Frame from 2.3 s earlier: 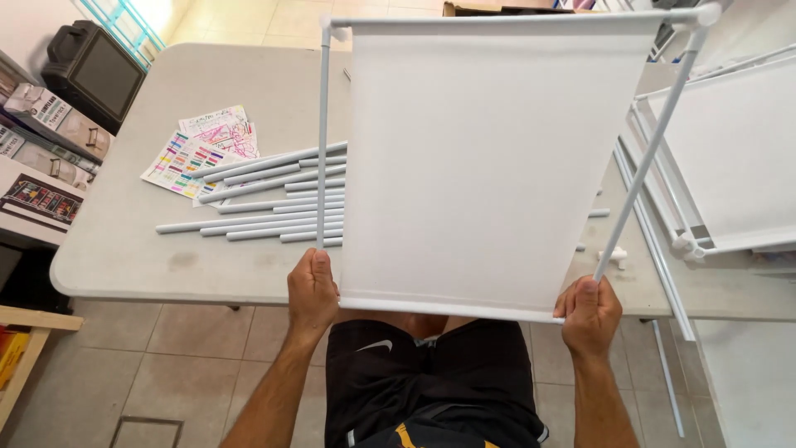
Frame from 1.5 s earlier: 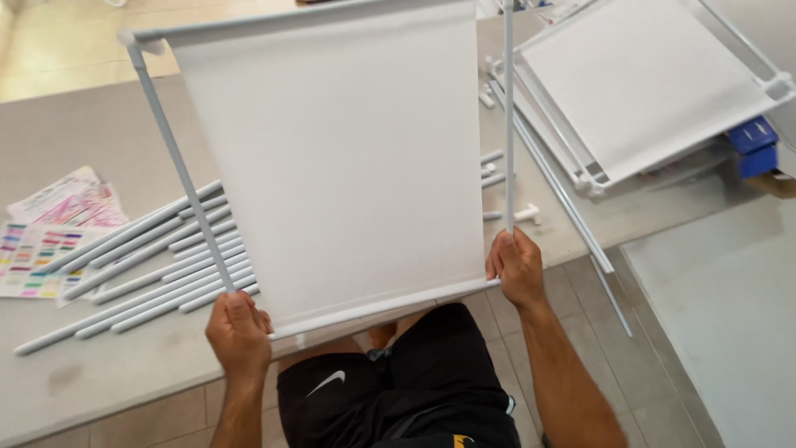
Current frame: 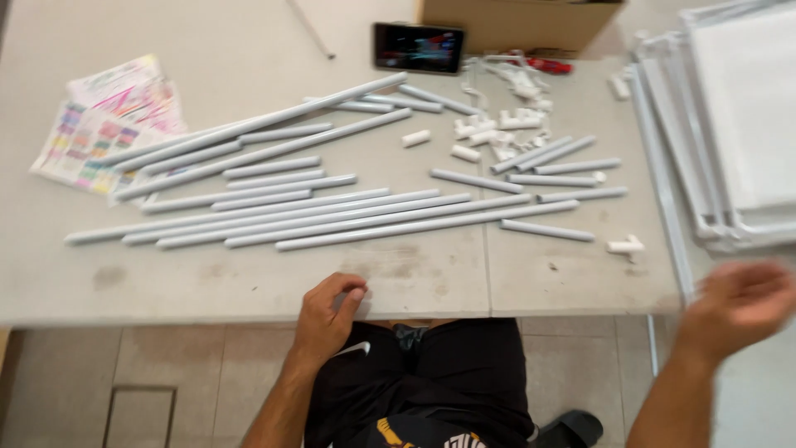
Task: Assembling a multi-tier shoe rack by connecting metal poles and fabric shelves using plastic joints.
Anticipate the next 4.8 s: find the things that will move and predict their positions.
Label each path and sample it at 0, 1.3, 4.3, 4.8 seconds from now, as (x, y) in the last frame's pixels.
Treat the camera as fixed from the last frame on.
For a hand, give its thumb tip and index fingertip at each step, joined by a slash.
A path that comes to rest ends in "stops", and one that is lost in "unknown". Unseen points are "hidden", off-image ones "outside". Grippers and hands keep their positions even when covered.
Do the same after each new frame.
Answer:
long gray metal pole: (205, 132) (205, 132) (52, 180) (119, 159)
long gray metal pole: (230, 215) (230, 215) (230, 215) (295, 155)
long gray metal pole: (281, 217) (281, 217) (281, 217) (301, 165)
left hand: (359, 288)/(366, 287) (368, 236)/(355, 186) (52, 191)/(40, 178) (125, 173)/(100, 139)
right hand: (736, 263)/(750, 275) (444, 269)/(450, 276) unknown

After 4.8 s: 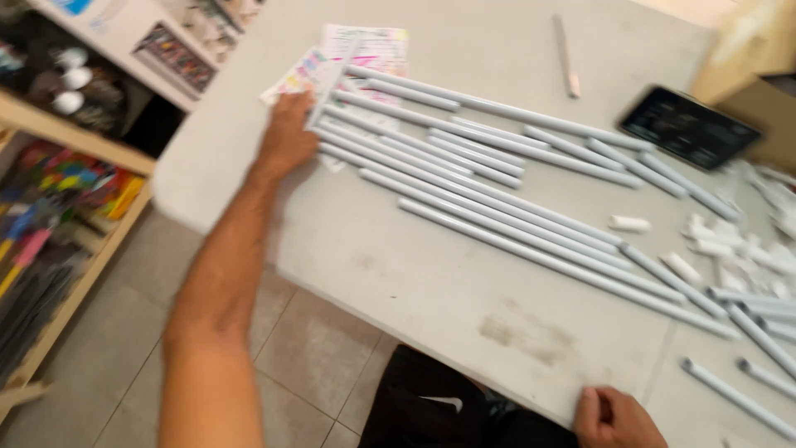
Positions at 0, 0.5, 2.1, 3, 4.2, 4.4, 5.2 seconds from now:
white fabric shelf with tube frame: hidden hidden hidden outside (543, 437) (533, 433) (529, 410)
long gray metal pole: (466, 189) (450, 186) stops
left hand: (317, 131)/(312, 93) (435, 228)/(447, 221) outside (573, 417)/(582, 413) (442, 289)/(460, 274) (435, 295)/(451, 276) (450, 293)/(463, 272)

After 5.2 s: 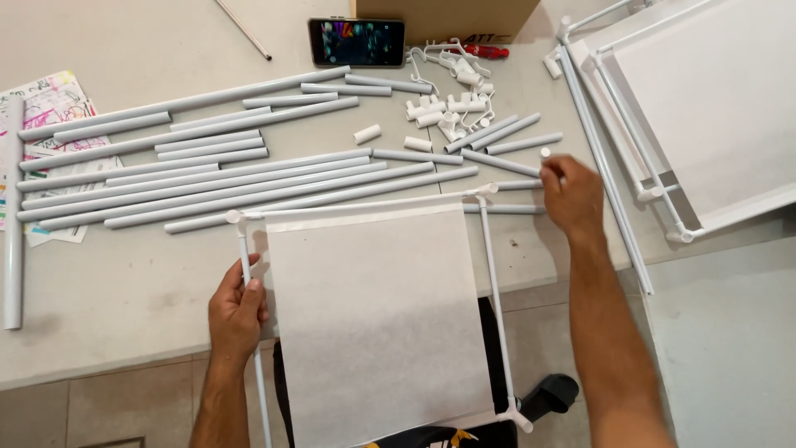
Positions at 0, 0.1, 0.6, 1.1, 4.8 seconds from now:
white fabric shelf with tube frame: (379, 324) (381, 320) (381, 330) (384, 331) outside
short gray metal tube: (525, 143) (517, 144) (522, 141) (551, 164) (266, 347)
left hand: (253, 281)/(257, 256) (253, 282)/(256, 257) (257, 282)/(260, 258) (260, 283)/(263, 259) outside
right hand: (544, 169)/(544, 165) (539, 151)/(534, 143) (532, 142)/(530, 135) (547, 162)/(552, 156) (236, 395)/(256, 394)

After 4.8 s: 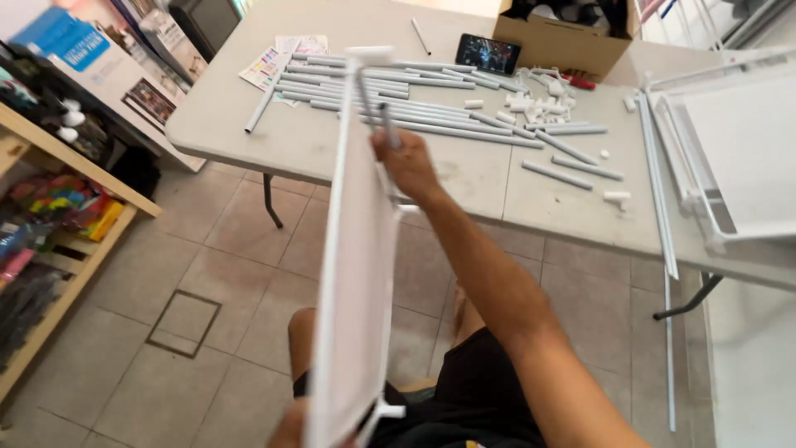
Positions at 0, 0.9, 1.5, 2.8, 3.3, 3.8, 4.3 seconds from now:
white fabric shelf with tube frame: (358, 261) (403, 361) (378, 358) hidden hidden (335, 318) (355, 390)
short gray metal tube: (389, 128) (486, 185) (407, 175) hidden hidden (305, 187) (313, 245)
short gray metal tube: (587, 168) (587, 168) (587, 168) (587, 168) (587, 168) (598, 177) (418, 326)
left hand: outside/(363, 418) (356, 177)/(372, 191) (345, 178)/(367, 196) unknown
right hand: (369, 142)/(373, 160) (483, 180)/(473, 178) (420, 176)/(420, 168) (476, 177)/(476, 179) (565, 142)/(566, 136) (605, 184)/(605, 178) (437, 305)/(428, 298)

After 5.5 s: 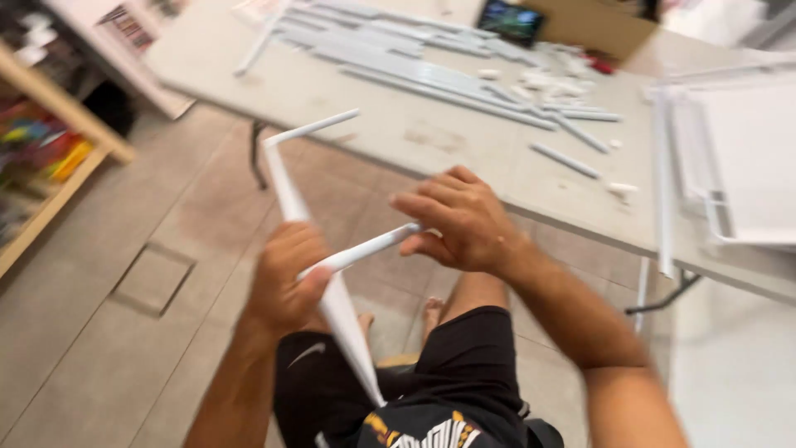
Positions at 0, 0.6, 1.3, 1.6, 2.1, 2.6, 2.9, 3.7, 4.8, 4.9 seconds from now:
white fabric shelf with tube frame: (326, 280) (315, 259) (380, 283) (369, 288) (318, 271) (347, 306) (345, 314) (344, 324) (354, 293) (336, 277)
short gray metal tube: (323, 123) (295, 188) (398, 242) (413, 261) (383, 246) (381, 284) (379, 289) (380, 296) (413, 285) (408, 267)
short gray metal tube: (379, 243) (202, 102) (327, 113) (346, 118) (331, 84) (365, 124) (362, 130) (362, 143) (396, 134) (374, 121)
short gray metal tube: (565, 161) (565, 161) (565, 161) (565, 160) (547, 163) (432, 191) (431, 205) (422, 206) (394, 223) (366, 208)
left hand: (329, 267)/(321, 276) (132, 157)/(155, 172) (374, 247)/(361, 249) (345, 263)/(343, 256) (264, 239)/(276, 234) (341, 222)/(352, 228) (340, 222)/(354, 230) (350, 205)/(361, 230) (330, 236)/(321, 261) (286, 242)/(290, 252)
right hand: (400, 252)/(391, 203) (426, 343)/(422, 304) (480, 196)/(488, 178) (560, 166)/(570, 154) (545, 167)/(551, 163) (428, 197)/(421, 180) (431, 209)/(419, 196) (424, 219)/(427, 196) (422, 249)/(418, 204) (495, 159)/(492, 115)

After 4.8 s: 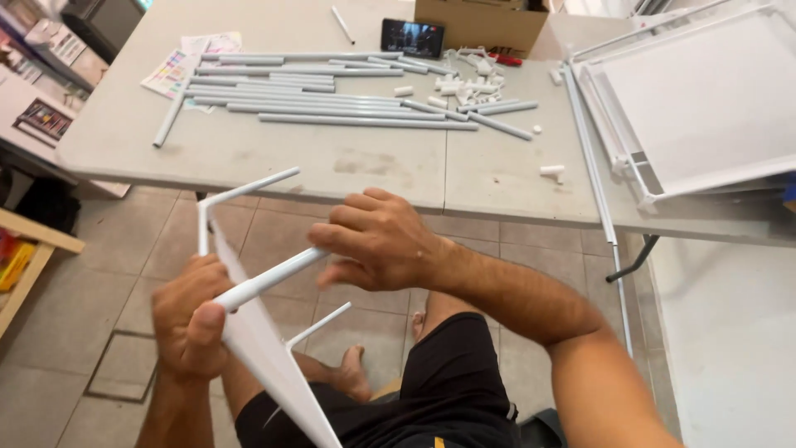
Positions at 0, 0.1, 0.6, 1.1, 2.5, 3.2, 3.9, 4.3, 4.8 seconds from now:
white fabric shelf with tube frame: (261, 348) (252, 333) (194, 379) (203, 378) (249, 376) (235, 387) (264, 385) (269, 387) (335, 249)
short gray metal tube: (325, 322) (329, 302) (315, 305) (331, 310) (150, 222) (175, 187) (203, 193) (198, 196) hidden
short gray metal tube: (261, 183) (252, 172) (154, 233) (168, 245) (271, 330) (272, 330) (292, 328) (291, 323) hidden
short gray metal tube: (289, 268) (272, 251) (93, 330) (81, 302) outside outside outside outside hidden
short gray metal tube: (501, 127) (501, 127) (499, 127) (483, 138) (341, 269) (305, 279) (303, 282) (322, 284) hidden
left hand: (212, 301)/(226, 322) (179, 315)/(200, 320) (78, 405)/(57, 425) (3, 408)/(56, 390) (220, 323)/(237, 306) (216, 335)/(243, 318) (271, 317)/(268, 318) (280, 331)/(287, 311) (238, 365)/(226, 353)
right hand: (320, 287)/(317, 240) (394, 174)/(382, 133) (503, 137)/(510, 131) (489, 156)/(491, 151) (358, 262)/(349, 249) (327, 277)/(316, 260) (324, 280)/(331, 257) (323, 298)/(344, 272) (473, 186)/(479, 195)

